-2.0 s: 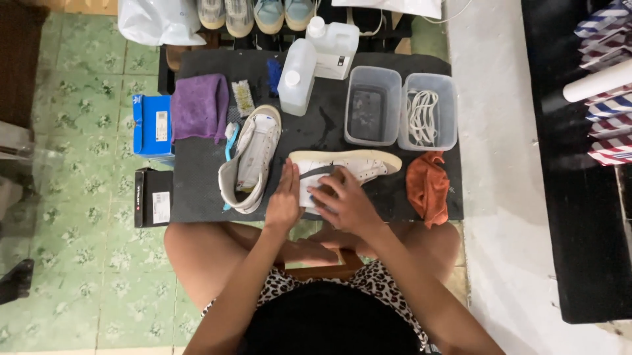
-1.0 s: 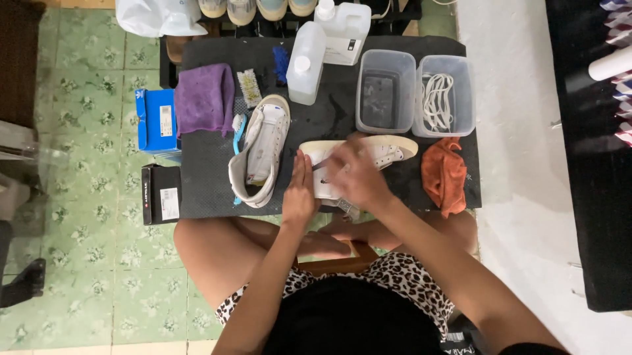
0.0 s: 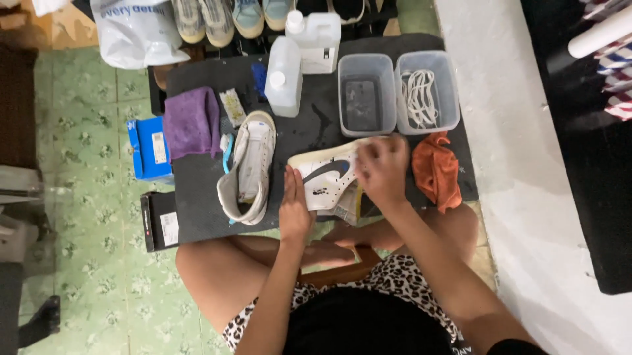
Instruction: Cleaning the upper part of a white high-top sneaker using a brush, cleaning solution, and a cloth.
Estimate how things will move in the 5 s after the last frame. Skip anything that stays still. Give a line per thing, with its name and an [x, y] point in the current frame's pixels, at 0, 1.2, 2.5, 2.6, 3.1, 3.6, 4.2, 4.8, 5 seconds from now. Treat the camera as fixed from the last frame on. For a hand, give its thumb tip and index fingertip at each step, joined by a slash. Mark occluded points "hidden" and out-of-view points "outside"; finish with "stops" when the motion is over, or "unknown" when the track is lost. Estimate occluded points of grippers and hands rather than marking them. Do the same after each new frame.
wooden brush with blue bristles: [375, 156] [325, 164] [356, 165] [352, 168] [322, 170] [322, 184] [333, 176] [352, 176] [373, 162]
right hand: [339, 176]/[339, 162] [318, 177]/[313, 164] [343, 174]/[341, 163] [334, 181]/[330, 170] [314, 185]/[305, 173] [317, 198]/[319, 192] [321, 193]/[318, 185] [336, 187]/[333, 178] [353, 175]/[354, 162]

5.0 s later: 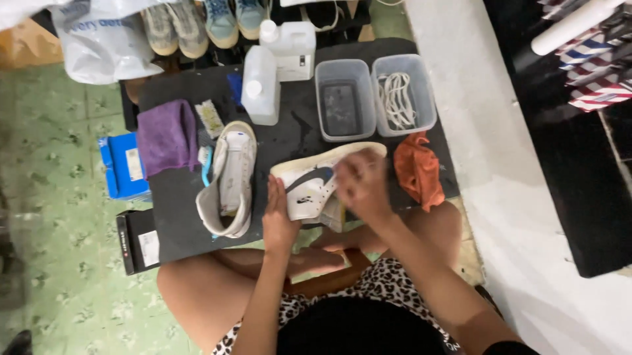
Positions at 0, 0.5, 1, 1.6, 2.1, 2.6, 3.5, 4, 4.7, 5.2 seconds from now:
white high-top sneaker: [320, 179] [319, 183] [317, 180] [315, 182] [317, 176] [318, 183] [323, 185] [318, 207] [331, 205] [325, 217]
wooden brush with blue bristles: [355, 168] [368, 162] [332, 172] [335, 156] [318, 182] [348, 164] [352, 182] [348, 180] [317, 229] [316, 218]
left hand: [294, 215]/[279, 181] [294, 214]/[279, 181] [295, 212]/[279, 181] [294, 214]/[279, 181] [296, 214]/[279, 182] [292, 217]/[311, 214] [291, 151]/[306, 167] [290, 163]/[289, 178] [302, 172]/[302, 188] [290, 194]/[307, 221]
right hand: [336, 182]/[336, 168] [344, 176]/[346, 164] [314, 190]/[311, 180] [314, 177]/[310, 165] [305, 204]/[299, 194] [324, 178]/[324, 160] [335, 244]/[325, 211] [329, 233]/[320, 198] [314, 239]/[303, 247] [324, 245]/[317, 214]

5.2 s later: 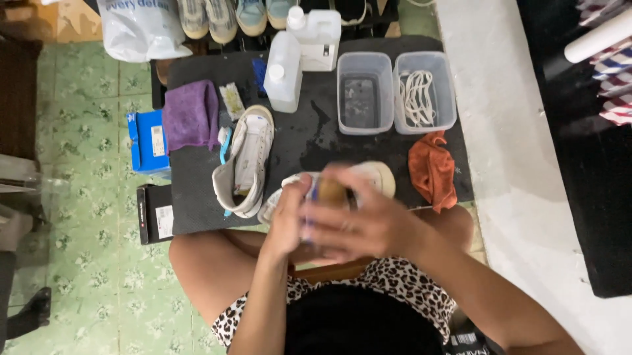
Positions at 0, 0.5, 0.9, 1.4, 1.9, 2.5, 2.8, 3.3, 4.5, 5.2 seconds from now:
white high-top sneaker: [336, 197] [327, 206] [323, 206] [324, 202] [322, 181] [320, 170] [319, 169] [310, 179] [349, 183] [348, 182]
wooden brush with blue bristles: [327, 195] [326, 196] [351, 169] [357, 165] [355, 184] [390, 161] [381, 181] [361, 170] [338, 171] [339, 174]
left hand: [303, 172]/[317, 200] [294, 158]/[306, 171] [283, 159]/[295, 171] [287, 158]/[295, 166] [277, 147]/[298, 149] [258, 153]/[291, 150] [292, 160]/[304, 154] [295, 211]/[309, 173] [312, 197]/[322, 180] [313, 193]/[295, 177]
right hand: [331, 223]/[327, 191] [328, 226]/[307, 217] [347, 188]/[341, 171] [349, 205]/[339, 191] [360, 221]/[344, 206] [391, 175]/[402, 141] [416, 173]/[376, 170] [362, 183]/[377, 146] [343, 183]/[336, 160] [344, 183]/[340, 164]

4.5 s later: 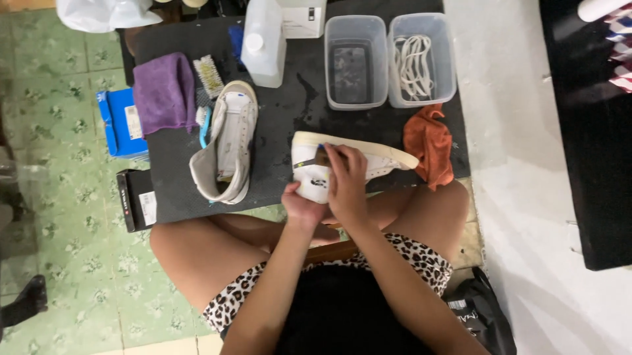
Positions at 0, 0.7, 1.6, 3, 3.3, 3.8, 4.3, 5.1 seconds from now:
white high-top sneaker: [341, 166] [340, 165] [305, 159] [310, 165] [306, 165] [310, 164] [308, 161] [315, 155]
wooden brush with blue bristles: [328, 156] [329, 158] [326, 149] [334, 165] [339, 163] [334, 165] [329, 152] [310, 185]
left hand: [302, 182]/[312, 163] [302, 178]/[283, 161] [314, 181]/[250, 138] [295, 188]/[255, 157] [283, 176]/[253, 156] [289, 177]/[257, 156] [286, 182]/[255, 162] [293, 180]/[259, 158]
right hand: [334, 168]/[325, 144] [334, 168]/[329, 148] [314, 163]/[322, 141] [317, 186]/[311, 171] [321, 195]/[315, 174] [331, 174]/[327, 148] [324, 166]/[315, 149] [311, 205]/[305, 185]

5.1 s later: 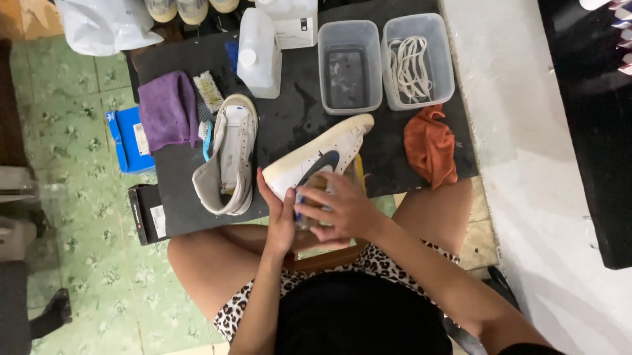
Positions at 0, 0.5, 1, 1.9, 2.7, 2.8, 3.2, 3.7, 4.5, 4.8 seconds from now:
white high-top sneaker: [314, 166] [310, 167] [306, 175] [306, 181] [306, 179] stops
wooden brush with blue bristles: [310, 195] [322, 176] [323, 161] [326, 175] [344, 174] [346, 173] [349, 174] [347, 175] [332, 172] [318, 155]
left hand: [293, 192]/[259, 171] [289, 195]/[260, 176] [283, 196]/[256, 177] [279, 193]/[254, 173] [278, 194]/[254, 174] [278, 194]/[254, 174] [278, 194]/[253, 174] [280, 193]/[255, 174] [282, 191]/[256, 172] [300, 193]/[261, 167]
right hand: [312, 216]/[305, 196] [317, 197]/[307, 174] [314, 166]/[314, 149] [323, 175]/[321, 157] [330, 189]/[330, 168] [331, 190]/[331, 169] [330, 188]/[331, 167] [331, 188]/[334, 166] [325, 189]/[327, 164] [313, 177]/[309, 158]

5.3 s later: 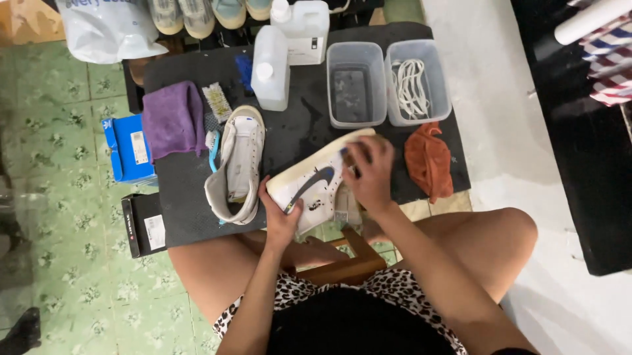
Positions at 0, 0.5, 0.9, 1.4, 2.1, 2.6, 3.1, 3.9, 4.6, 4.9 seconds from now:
white high-top sneaker: [315, 183] [319, 179] [332, 182] [333, 176] [329, 177] [324, 176] [324, 188] stops
wooden brush with blue bristles: [357, 153] [355, 157] [401, 145] [401, 155] stops
orange cloth: [429, 162] [429, 162] [429, 162] [432, 155] [443, 161] [399, 155] [341, 173] [333, 163] [341, 166] [350, 164]
left hand: [302, 199]/[267, 176] [303, 201]/[269, 179] [300, 201]/[262, 179] [302, 200]/[261, 177] [301, 200]/[261, 177] [304, 190]/[263, 166] [293, 165]/[310, 166] [320, 180]/[304, 148] [303, 156]/[288, 176] [343, 164]/[355, 195]
right hand: [320, 190]/[321, 174] [355, 165]/[363, 147] [373, 162]/[400, 152] [393, 159]/[419, 142] [462, 144]/[455, 149] [424, 154]/[413, 133] [358, 169]/[350, 128] [360, 180]/[368, 142] [378, 167]/[379, 169] [339, 168]/[353, 171]

